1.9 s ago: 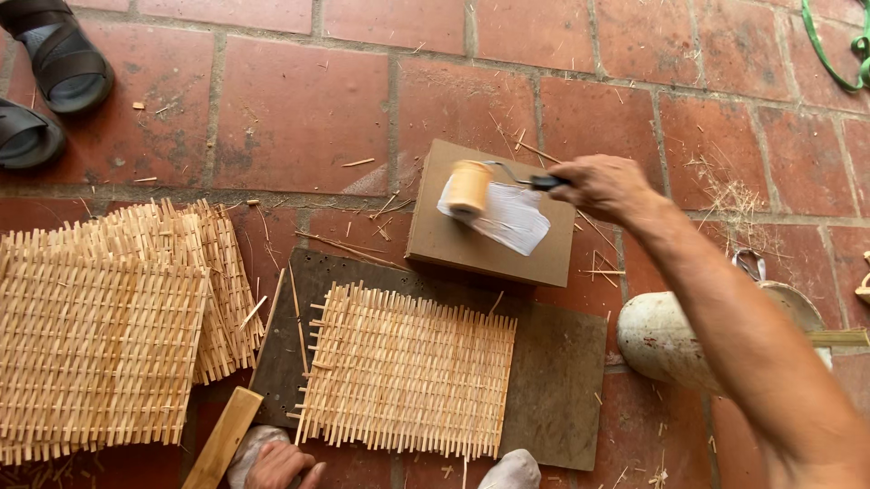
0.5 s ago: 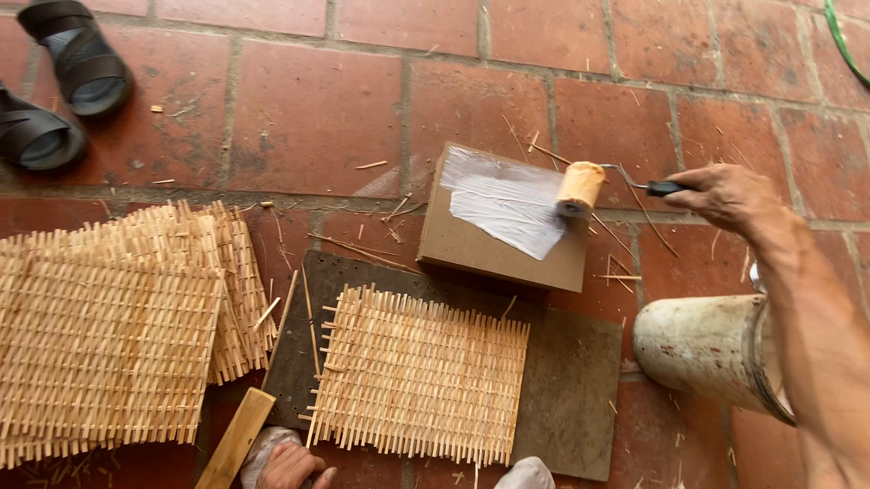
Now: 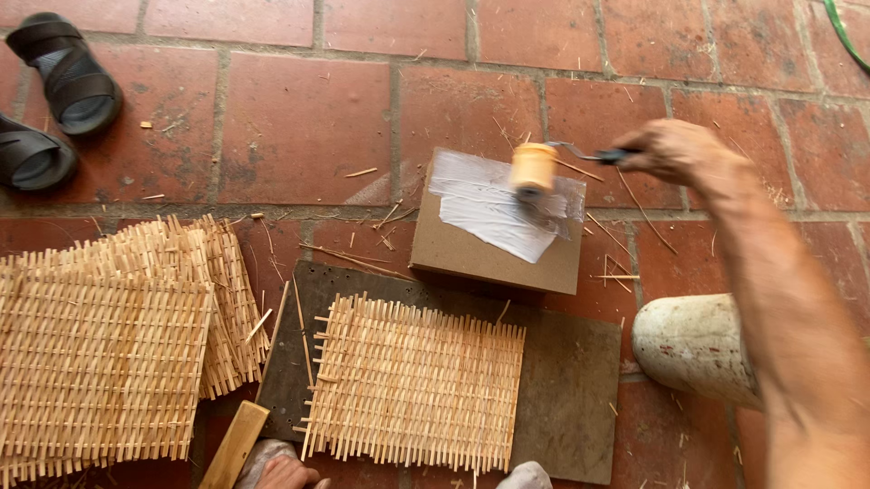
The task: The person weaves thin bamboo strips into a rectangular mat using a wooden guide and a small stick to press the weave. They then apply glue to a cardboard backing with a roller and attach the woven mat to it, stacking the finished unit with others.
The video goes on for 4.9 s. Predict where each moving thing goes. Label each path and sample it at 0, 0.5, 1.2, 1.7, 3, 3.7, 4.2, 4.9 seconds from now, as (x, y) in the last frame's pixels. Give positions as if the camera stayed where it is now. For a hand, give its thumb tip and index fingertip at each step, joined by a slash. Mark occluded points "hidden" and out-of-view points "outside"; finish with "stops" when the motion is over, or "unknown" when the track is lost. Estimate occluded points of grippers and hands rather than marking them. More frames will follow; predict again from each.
glue roller with black handle: (534, 171) (526, 179) (604, 227) (458, 216) (603, 252) (524, 240) (507, 218) (625, 235)
right hand: (624, 170)/(615, 157) (612, 186)/(607, 174) (699, 247)/(694, 230) (547, 221)/(540, 203) (699, 284)/(700, 263) (616, 258)/(611, 237) (593, 237)/(588, 221) (719, 256)/(716, 239)

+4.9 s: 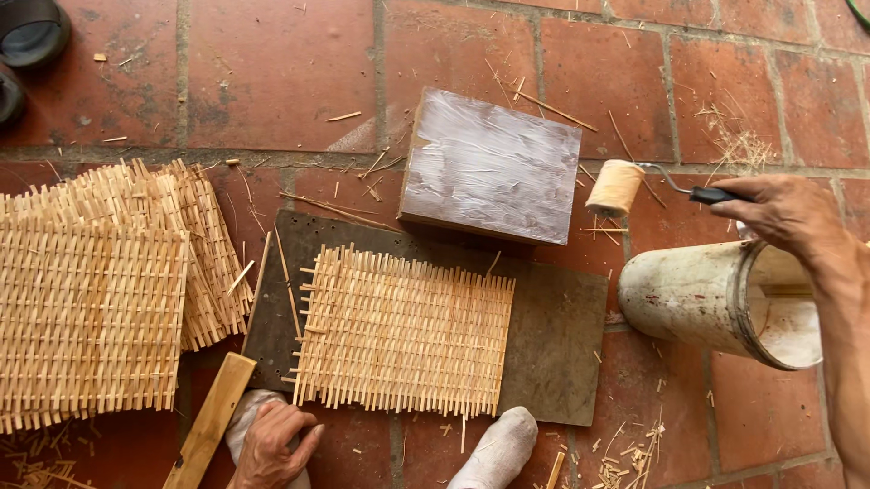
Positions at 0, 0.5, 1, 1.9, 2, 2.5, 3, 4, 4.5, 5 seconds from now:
glue roller with black handle: (616, 189) (398, 121) (604, 171) (546, 129) (590, 148) (450, 112) (615, 194) (648, 247) (833, 307) (771, 339)
left hand: (319, 429)/(310, 427) (317, 425)/(310, 424) (316, 430)/(312, 426) (314, 435)/(309, 428) (316, 434)/(310, 427) (306, 434)/(301, 427) (311, 428)/(307, 422) (311, 409)/(303, 407) (308, 402)/(301, 399) (286, 352)/(287, 344)
right hand: (708, 208)/(706, 191) (494, 137)/(487, 118) (695, 195)/(694, 183) (628, 153)/(626, 143) (675, 167)/(674, 157) (535, 132)/(531, 121) (700, 213)/(698, 201) (733, 277)/(744, 256) (738, 384)/(765, 376) (697, 404)/(716, 397)

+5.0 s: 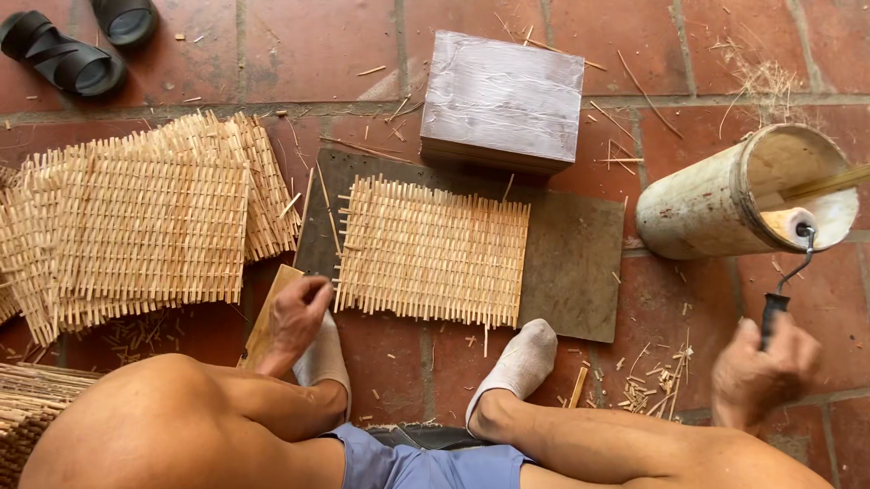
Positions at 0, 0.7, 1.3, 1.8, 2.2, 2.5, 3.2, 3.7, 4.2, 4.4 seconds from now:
woven bamboo mat: (434, 253) (438, 253) (469, 168) (472, 120) (479, 114) (482, 109) (483, 107) (466, 164) (467, 178) (474, 217)
left hand: (328, 285)/(328, 281) (348, 258)/(348, 251) (334, 161)/(339, 147) (363, 103)/(366, 94) (377, 105)/(376, 98) (398, 115)/(397, 114) (404, 118)/(406, 118) (382, 176)/(383, 177) (379, 185)/(385, 186) (388, 231)/(396, 229)
right hand: (728, 323)/(748, 314) (532, 265)/(531, 256) (584, 187)/(591, 163) (560, 147)/(560, 139) (563, 139)/(561, 135) (570, 138)/(576, 129) (581, 149)/(585, 139) (563, 208)/(568, 205) (556, 233)/(559, 229) (562, 270)/(571, 265)

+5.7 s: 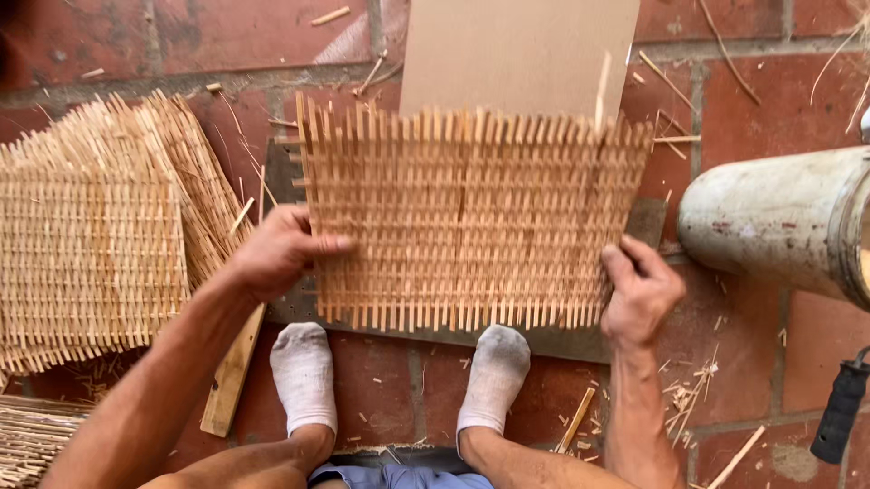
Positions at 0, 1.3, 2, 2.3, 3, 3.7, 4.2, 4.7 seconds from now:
woven bamboo mat: (465, 221) (516, 65) (467, 99) (466, 101) (475, 102) (478, 107) (478, 106) (496, 156)
left hand: (350, 241)/(359, 235) (304, 20)/(287, 10) (364, 100)/(366, 98) (365, 101)/(366, 98) (371, 107)/(373, 98) (373, 116)/(375, 104) (372, 121)/(377, 110) (338, 197)/(345, 188)
right hand: (612, 246)/(618, 237) (776, 73)/(796, 52) (597, 132)/(603, 125) (603, 165)/(605, 173) (602, 179)/(605, 177) (600, 180)/(606, 179) (600, 183)/(606, 176) (634, 243)/(646, 226)

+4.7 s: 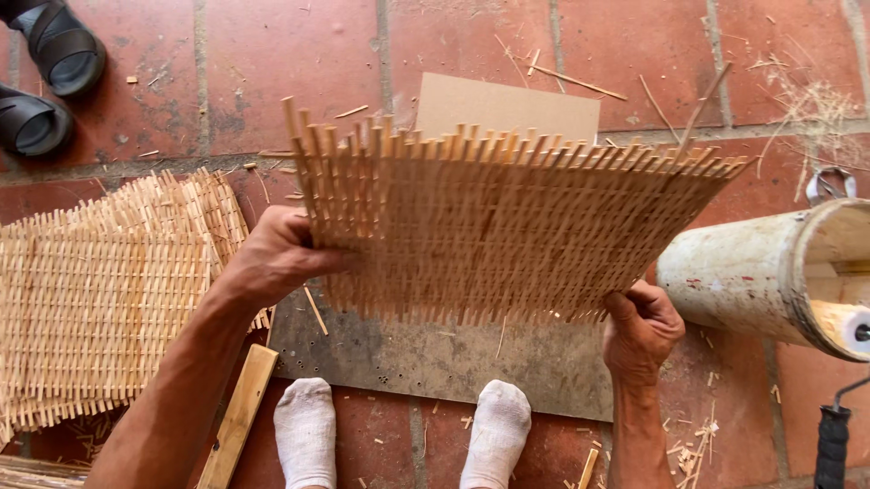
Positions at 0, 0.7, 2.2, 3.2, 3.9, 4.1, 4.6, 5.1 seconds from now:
woven bamboo mat: (489, 224) (463, 187) (461, 185) (456, 189) (461, 241) (465, 249) (479, 259) (484, 279)
left hand: (355, 257)/(361, 250) (375, 192)/(378, 184) (374, 183)/(377, 180) (370, 187)/(373, 183) (370, 248)/(374, 243) (375, 260)/(381, 251) (366, 279)/(375, 277) (349, 313)/(367, 295)
right hand: (616, 300)/(625, 286) (565, 247)/(578, 237) (569, 254)/(581, 237) (572, 187)/(575, 188) (570, 255)/(580, 249) (571, 264)/(582, 256) (614, 282)/(621, 270) (633, 296)/(643, 284)

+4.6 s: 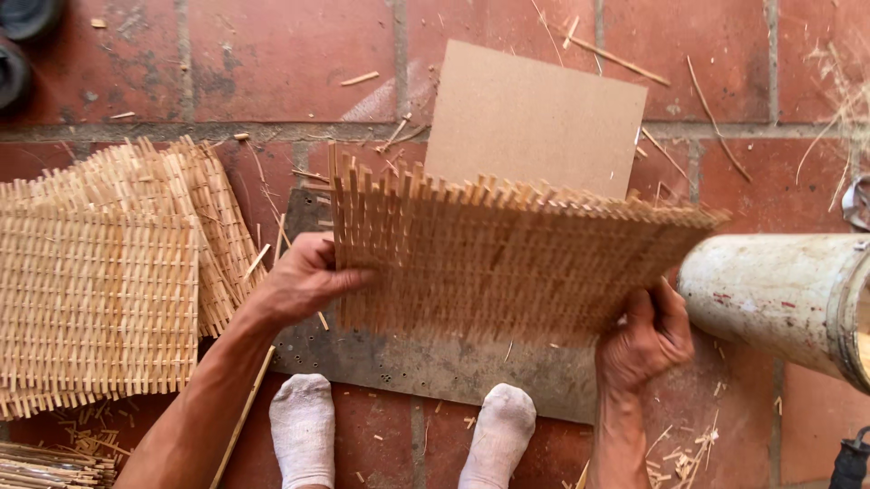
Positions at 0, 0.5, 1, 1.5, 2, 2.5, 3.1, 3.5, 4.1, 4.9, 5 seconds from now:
woven bamboo mat: (496, 258) (504, 286) (503, 295) (440, 326) (446, 335) (465, 302) (241, 167) outside outside outside outside
left hand: (373, 275)/(381, 271) (356, 321)/(375, 299) (331, 329)/(348, 317) (268, 319)/(280, 306) (276, 316)/(286, 304) (281, 309)/(287, 308) outside outside outside outside outside
right hand: (638, 291)/(647, 278) (661, 312)/(674, 300) (658, 321)/(671, 311) (646, 373)/(674, 356) (628, 390)/(651, 377) (657, 345)/(671, 329) (541, 79)/(539, 55) outside outside outside outside

